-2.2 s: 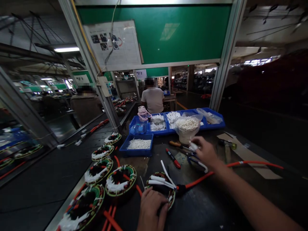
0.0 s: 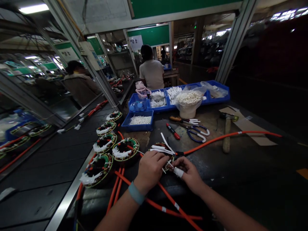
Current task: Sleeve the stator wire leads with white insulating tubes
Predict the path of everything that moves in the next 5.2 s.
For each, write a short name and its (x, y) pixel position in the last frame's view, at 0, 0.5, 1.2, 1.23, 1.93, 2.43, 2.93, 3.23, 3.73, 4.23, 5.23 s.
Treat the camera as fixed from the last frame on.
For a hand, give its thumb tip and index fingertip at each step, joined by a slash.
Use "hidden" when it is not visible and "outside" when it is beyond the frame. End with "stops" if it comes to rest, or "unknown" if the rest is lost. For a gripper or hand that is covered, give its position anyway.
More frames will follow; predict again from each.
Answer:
white cable tie: (167, 167) (164, 177) (162, 175) (162, 176) (160, 163) (165, 140) (158, 140) (158, 141) (157, 140) (161, 141) (168, 142)
left hand: (166, 161)/(171, 160) (173, 171)/(179, 166) (168, 172)/(167, 164) (169, 172)/(167, 163) (151, 173)/(154, 164) (180, 178)/(173, 164) (166, 178)/(165, 157) (158, 176)/(159, 165) (162, 175)/(161, 164) (153, 164)/(163, 152) (160, 174)/(162, 170)
right hand: (172, 170)/(176, 167) (174, 173)/(178, 171) (161, 153)/(163, 157) (160, 151)/(161, 155) unknown

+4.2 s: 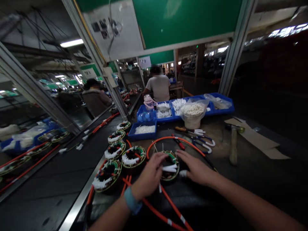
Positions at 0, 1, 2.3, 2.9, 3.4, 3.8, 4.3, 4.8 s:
white cable tie: (167, 150) (174, 152) stops
white insulating tube: hidden hidden hidden hidden hidden hidden (195, 162) (181, 195)
left hand: (160, 171)/(169, 160) (166, 183)/(169, 179) (165, 188)/(169, 178) (168, 187)/(169, 172) (165, 185)/(169, 169) (168, 182)/(169, 173) (169, 185)/(169, 169) (171, 188)/(169, 168)
right hand: (189, 174)/(175, 157) (182, 169)/(178, 167) (186, 196)/(170, 187) (181, 180)/(172, 177) (184, 179)/(178, 179) (202, 132)/(198, 132) (203, 164)/(197, 159) (200, 213)/(182, 200)

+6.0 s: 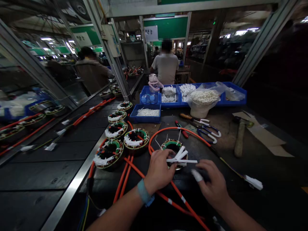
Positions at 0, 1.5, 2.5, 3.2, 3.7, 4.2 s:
left hand: (174, 165)/(175, 155) (178, 162)/(185, 154) (188, 167)/(184, 159) unknown
right hand: (196, 170)/(191, 165) (189, 159)/(182, 152) (186, 162)/(186, 161) (213, 101)/(209, 97) (215, 98)/(211, 95) (226, 162)/(222, 157)

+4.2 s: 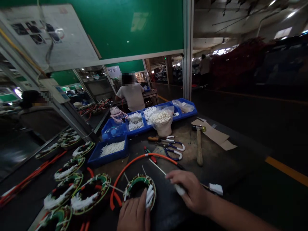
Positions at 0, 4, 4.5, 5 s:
right hand: (179, 188)/(171, 185) (166, 124)/(166, 121) (166, 118)/(164, 118) (175, 223)/(170, 217)

